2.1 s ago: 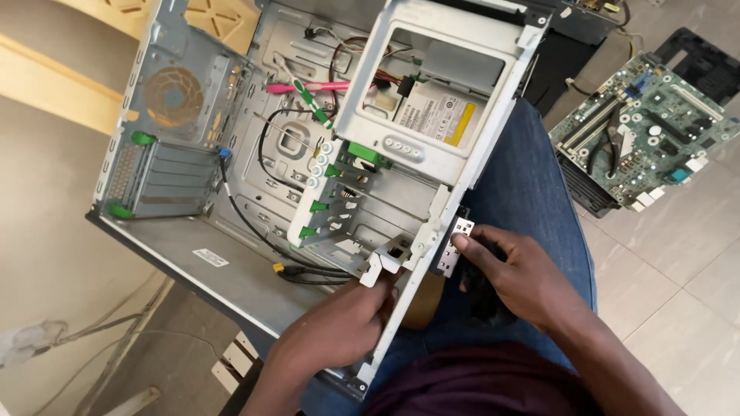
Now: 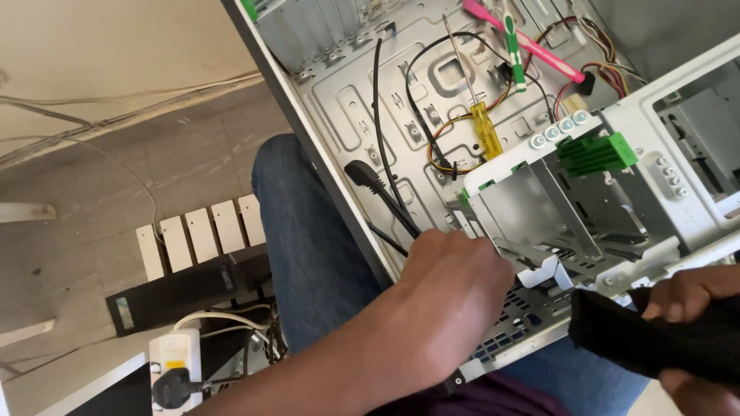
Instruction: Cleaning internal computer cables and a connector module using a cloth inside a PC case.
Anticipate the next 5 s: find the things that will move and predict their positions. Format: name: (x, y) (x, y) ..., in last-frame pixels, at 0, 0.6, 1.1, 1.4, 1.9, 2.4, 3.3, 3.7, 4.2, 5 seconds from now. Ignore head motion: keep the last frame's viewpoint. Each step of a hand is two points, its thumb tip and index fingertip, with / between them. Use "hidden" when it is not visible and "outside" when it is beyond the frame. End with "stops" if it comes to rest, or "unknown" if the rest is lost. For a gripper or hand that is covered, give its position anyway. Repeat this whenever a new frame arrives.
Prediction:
front USB/audio port module with black cables: hidden hidden (630, 290) (633, 293) (591, 305) (594, 305) hidden hidden hidden (646, 313)
black cloth: (653, 335) (607, 337) (623, 324) (626, 317) (624, 330) (654, 319) (609, 332) (618, 323) (629, 326) (673, 343)
left hand: (447, 289)/(459, 328) (461, 301)/(471, 314) (564, 290)/(535, 329) (607, 291)/(568, 335) (593, 411)/(564, 336) (590, 323)/(577, 298) (461, 312)/(462, 335) (479, 308)/(468, 308) (473, 313)/(467, 308) (494, 306)/(513, 314)
right hand: (665, 364)/(683, 323) (592, 298)/(597, 277) (598, 301)/(629, 275) (607, 297)/(623, 275) (620, 293)/(617, 273) (631, 300)/(639, 273) (605, 284)/(591, 272) (610, 280)/(598, 259) (622, 283)/(606, 266) (647, 302)/(649, 284)

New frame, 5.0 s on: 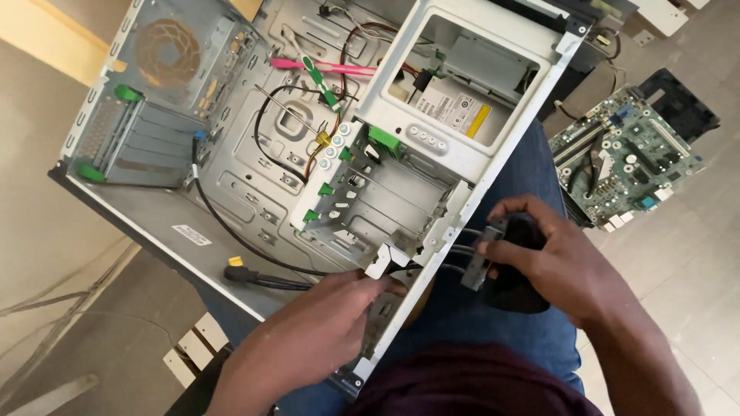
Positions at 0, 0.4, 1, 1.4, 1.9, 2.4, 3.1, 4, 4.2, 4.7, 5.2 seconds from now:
front USB/audio port module with black cables: (482, 255) (505, 272) (545, 296) (545, 325) (547, 314) (550, 318) (566, 323) (563, 332) (566, 312) (567, 343) (551, 306)
black cloth: (518, 268) (546, 295) (618, 280) (597, 256) (585, 232) (522, 249) (534, 253) (569, 283) (567, 261) (563, 300) (539, 248)
left hand: (352, 314)/(390, 307) (436, 360)/(432, 354) (508, 289)/(514, 266) (499, 313)/(508, 276) (538, 327)/(512, 277) (538, 330)/(536, 300) (479, 270)/(503, 270) (469, 236)/(486, 237) (472, 240)/(489, 235) (470, 248)/(481, 249) (524, 354)/(478, 301)
right hand: (480, 246)/(486, 226) (510, 259)/(518, 242) (563, 297)/(571, 267) (585, 254)/(597, 194) (587, 201)/(613, 186) (519, 226)/(502, 222) (504, 271)/(528, 272) (528, 301)/(513, 267) (542, 266)/(520, 237) (541, 290)/(494, 286) (539, 218)/(502, 224)

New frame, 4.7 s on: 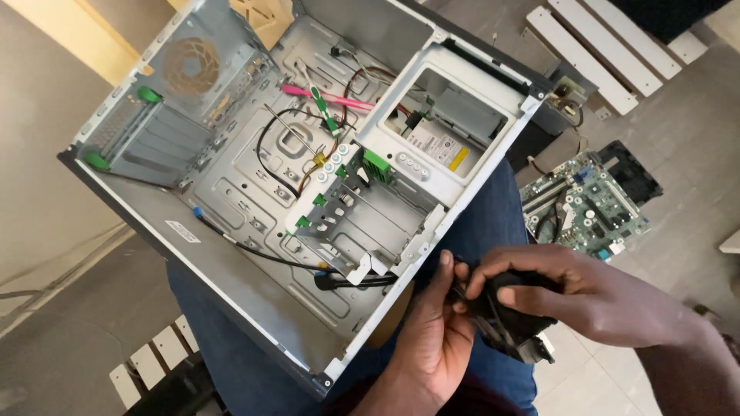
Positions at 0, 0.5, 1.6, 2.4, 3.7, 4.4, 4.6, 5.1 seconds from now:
front USB/audio port module with black cables: (520, 343) (509, 311) (450, 286) (478, 280) (482, 324) (502, 299) (519, 269) (540, 271)
black cloth: (518, 300) (502, 259) (490, 249) (489, 263) (473, 240) (487, 262) (492, 267) (513, 287)
left hand: (445, 258)/(454, 262) (483, 345)/(448, 298) (466, 305)/(448, 243) (481, 313)/(458, 246) (487, 335)/(460, 319) (486, 307)/(488, 300) (499, 313)/(499, 271) (395, 256)/(420, 186)
right hand: (500, 289)/(462, 288) (503, 233)/(473, 238) (474, 276)/(452, 227) (495, 270)/(461, 239) (485, 269)/(456, 250) (528, 273)/(515, 248) unknown

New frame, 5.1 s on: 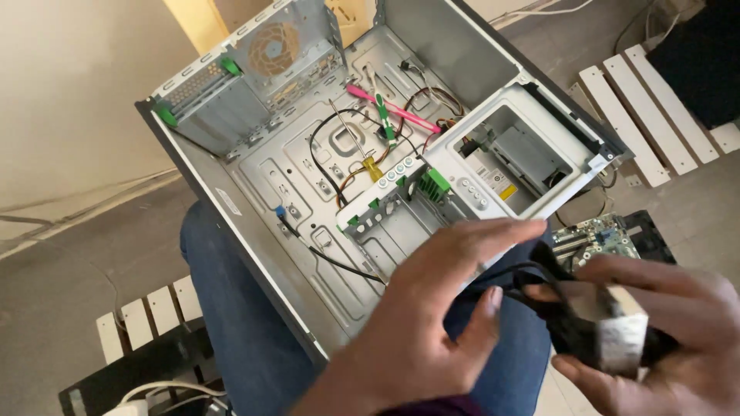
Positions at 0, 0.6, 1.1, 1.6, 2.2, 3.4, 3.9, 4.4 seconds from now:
front USB/audio port module with black cables: (609, 327) (524, 246) (534, 250) (444, 217) (433, 205) (448, 210) (457, 233) (469, 254)
black cloth: (578, 335) (624, 197) (545, 291) (493, 259) (490, 246) (496, 297) (506, 275) (485, 308)
left hand: (501, 285)/(537, 227) (480, 230)/(489, 194) (536, 276)/(511, 165) (455, 237)/(467, 208) (453, 220)/(456, 189) (452, 222)/(455, 198) (483, 255)/(462, 201) (494, 286)/(482, 221)
right hand: (546, 360)/(537, 293) (622, 204)/(592, 172) (519, 288)/(491, 260) (453, 254)/(469, 269) (443, 264)/(478, 252) (525, 310)/(503, 303) (513, 273)/(505, 233) (474, 293)/(458, 250)

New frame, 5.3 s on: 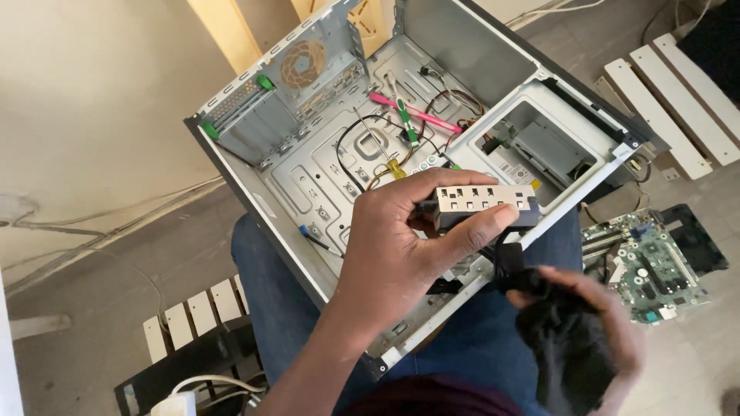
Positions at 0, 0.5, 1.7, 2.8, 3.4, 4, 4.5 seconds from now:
front USB/audio port module with black cables: (487, 205) (504, 218) (480, 326) (442, 328) (437, 319) (446, 318) (467, 321)
black cloth: (563, 341) (520, 331) (522, 366) (526, 359) (517, 354) (501, 345) (511, 342)
left hand: (500, 217)/(502, 194) (527, 237)/(516, 194) (471, 338)/(490, 306) (469, 332)/(432, 268) (455, 332)/(433, 259) (470, 331)/(449, 256) (477, 337)/(466, 267)
right hand: (520, 319)/(554, 279) (539, 298)/(508, 266) (509, 353)/(493, 302) (506, 308)/(504, 277) (527, 330)/(493, 289) (464, 355)/(482, 305) (461, 332)/(469, 286)

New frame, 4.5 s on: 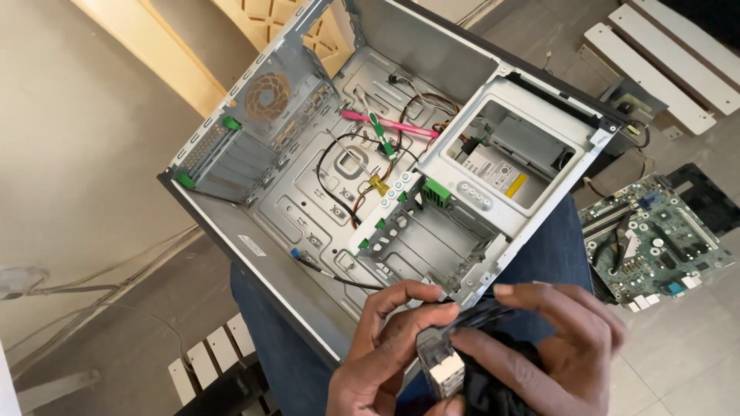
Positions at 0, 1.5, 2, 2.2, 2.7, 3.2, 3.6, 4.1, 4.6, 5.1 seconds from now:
front USB/audio port module with black cables: (443, 366) (467, 380) (478, 380) (474, 376) (448, 363) (453, 359) (464, 363) (455, 352) (473, 336) (541, 319)
black cloth: (499, 376) (541, 382) (557, 388) (571, 374) (591, 332) (530, 375) (530, 316) (513, 338) (565, 369) (591, 355)
left hand: (459, 381)/(434, 308) (466, 398)/(457, 327) (487, 409)/(457, 321) (498, 399)/(464, 322) (473, 377)/(432, 308) (473, 390)/(432, 308) (488, 381)/(444, 303) (480, 377)/(441, 295) (485, 358)/(446, 264) (503, 378)/(500, 294)
right hand: (445, 371)/(449, 316) (480, 338)/(458, 315) (476, 356)/(471, 317) (582, 341)/(496, 314) (542, 305)/(539, 268) (533, 373)/(428, 300) (535, 296)/(495, 266) (473, 302)/(484, 292) (545, 407)/(529, 288) (536, 349)/(537, 292)

